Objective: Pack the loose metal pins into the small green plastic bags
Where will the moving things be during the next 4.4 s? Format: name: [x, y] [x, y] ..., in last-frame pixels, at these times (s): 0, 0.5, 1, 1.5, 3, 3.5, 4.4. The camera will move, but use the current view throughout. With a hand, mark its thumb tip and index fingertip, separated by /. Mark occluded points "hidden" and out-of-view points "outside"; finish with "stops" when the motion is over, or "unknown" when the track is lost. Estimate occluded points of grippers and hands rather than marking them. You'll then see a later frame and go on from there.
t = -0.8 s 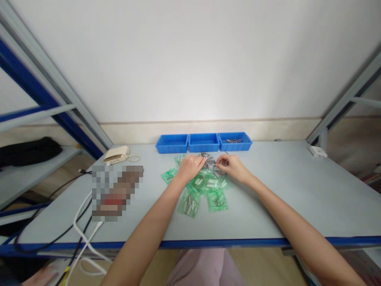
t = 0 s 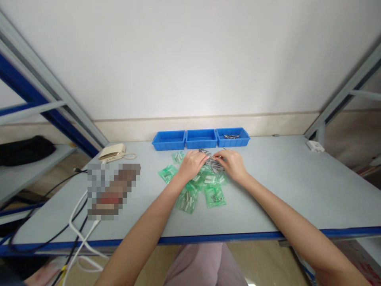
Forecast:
right hand: [215, 157]/[213, 158] [215, 159]/[212, 159] [214, 160]/[211, 159] [215, 159]/[213, 159] [218, 163]/[217, 164] stops

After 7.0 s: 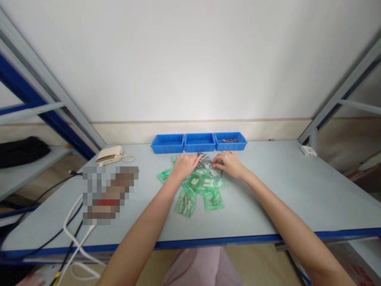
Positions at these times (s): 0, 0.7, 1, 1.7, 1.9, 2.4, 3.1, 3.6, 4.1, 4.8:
left hand: [201, 158]/[195, 162] [200, 158]/[196, 163] [200, 158]/[195, 163] [207, 164]/[206, 161] [205, 161]/[204, 162] [205, 160]/[204, 160] [205, 161]/[204, 161] [206, 162]/[204, 161] [206, 162]/[203, 161] [206, 162]/[202, 164]
right hand: [213, 164]/[213, 165] [209, 162]/[205, 160] [207, 162]/[207, 161] [208, 158]/[210, 159] [208, 157]/[209, 159] [210, 159]/[208, 160] [210, 160]/[209, 161] stops

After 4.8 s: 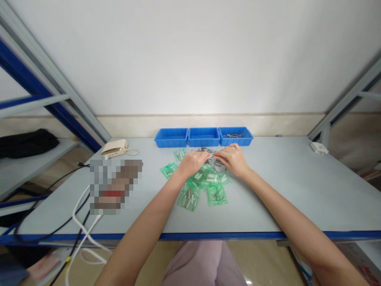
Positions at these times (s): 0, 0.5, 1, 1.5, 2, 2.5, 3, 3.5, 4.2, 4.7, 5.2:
metal pin: [212, 153] [239, 127] hidden hidden hidden hidden hidden hidden hidden hidden hidden
metal pin: hidden hidden [211, 148] [210, 156] stops
left hand: [210, 157]/[206, 159] [203, 151]/[198, 154] [204, 152]/[198, 155] [207, 158]/[206, 157] [208, 157]/[204, 159] [208, 158]/[205, 159] [209, 158]/[205, 159] [209, 158]/[205, 158] [209, 158]/[205, 159] [209, 158]/[206, 158] [210, 158]/[207, 156]
right hand: [215, 157]/[214, 157] [236, 129]/[236, 129] [212, 150]/[212, 150] [213, 155]/[212, 157] [212, 157]/[213, 158] [213, 157]/[213, 157] [214, 155]/[214, 158] stops

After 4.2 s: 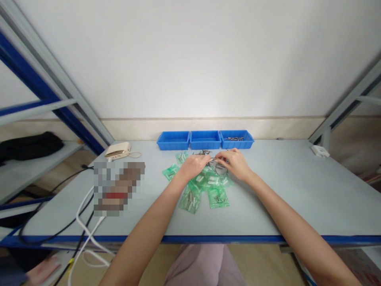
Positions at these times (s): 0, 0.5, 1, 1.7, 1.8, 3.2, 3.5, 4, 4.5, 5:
metal pin: hidden hidden hidden hidden [207, 152] [212, 159] stops
left hand: [210, 160]/[206, 162] [210, 161]/[207, 160] [211, 161]/[208, 159] [198, 150]/[195, 154] [198, 150]/[195, 155] [208, 159]/[205, 160] stops
right hand: [215, 160]/[216, 160] [216, 160]/[216, 161] [216, 160]/[216, 162] [212, 153]/[210, 151] [210, 154]/[208, 153] [214, 159]/[215, 160] stops

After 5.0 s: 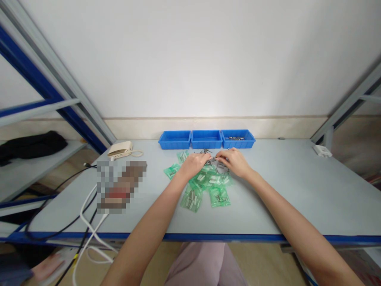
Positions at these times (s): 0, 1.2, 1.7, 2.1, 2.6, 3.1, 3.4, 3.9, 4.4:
metal pin: [214, 157] [229, 137] hidden hidden hidden hidden hidden hidden hidden
left hand: [210, 159]/[207, 159] [198, 147]/[195, 151] [200, 150]/[196, 154] [200, 150]/[196, 154] [211, 160]/[210, 159] [207, 155]/[207, 160] stops
right hand: [216, 158]/[216, 160] [230, 137]/[230, 140] [211, 152]/[213, 152] [217, 153]/[215, 153] [209, 155]/[210, 155] [214, 152]/[214, 151] [216, 153]/[214, 155] [215, 153]/[215, 157] [216, 153]/[216, 158]

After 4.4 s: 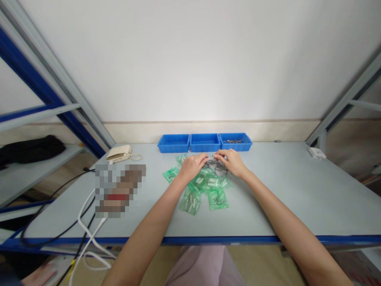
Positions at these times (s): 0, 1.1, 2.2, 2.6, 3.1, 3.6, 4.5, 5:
metal pin: [211, 156] [211, 157] [211, 157] [212, 158] [211, 157] [217, 149] hidden hidden
metal pin: hidden hidden hidden hidden hidden hidden [224, 171] [222, 158]
right hand: [214, 156]/[214, 161] [214, 158]/[213, 162] [214, 159]/[213, 160] [214, 158]/[215, 164] [214, 158]/[216, 166] [219, 148]/[220, 156] [225, 173]/[224, 173] [224, 157]/[222, 158]

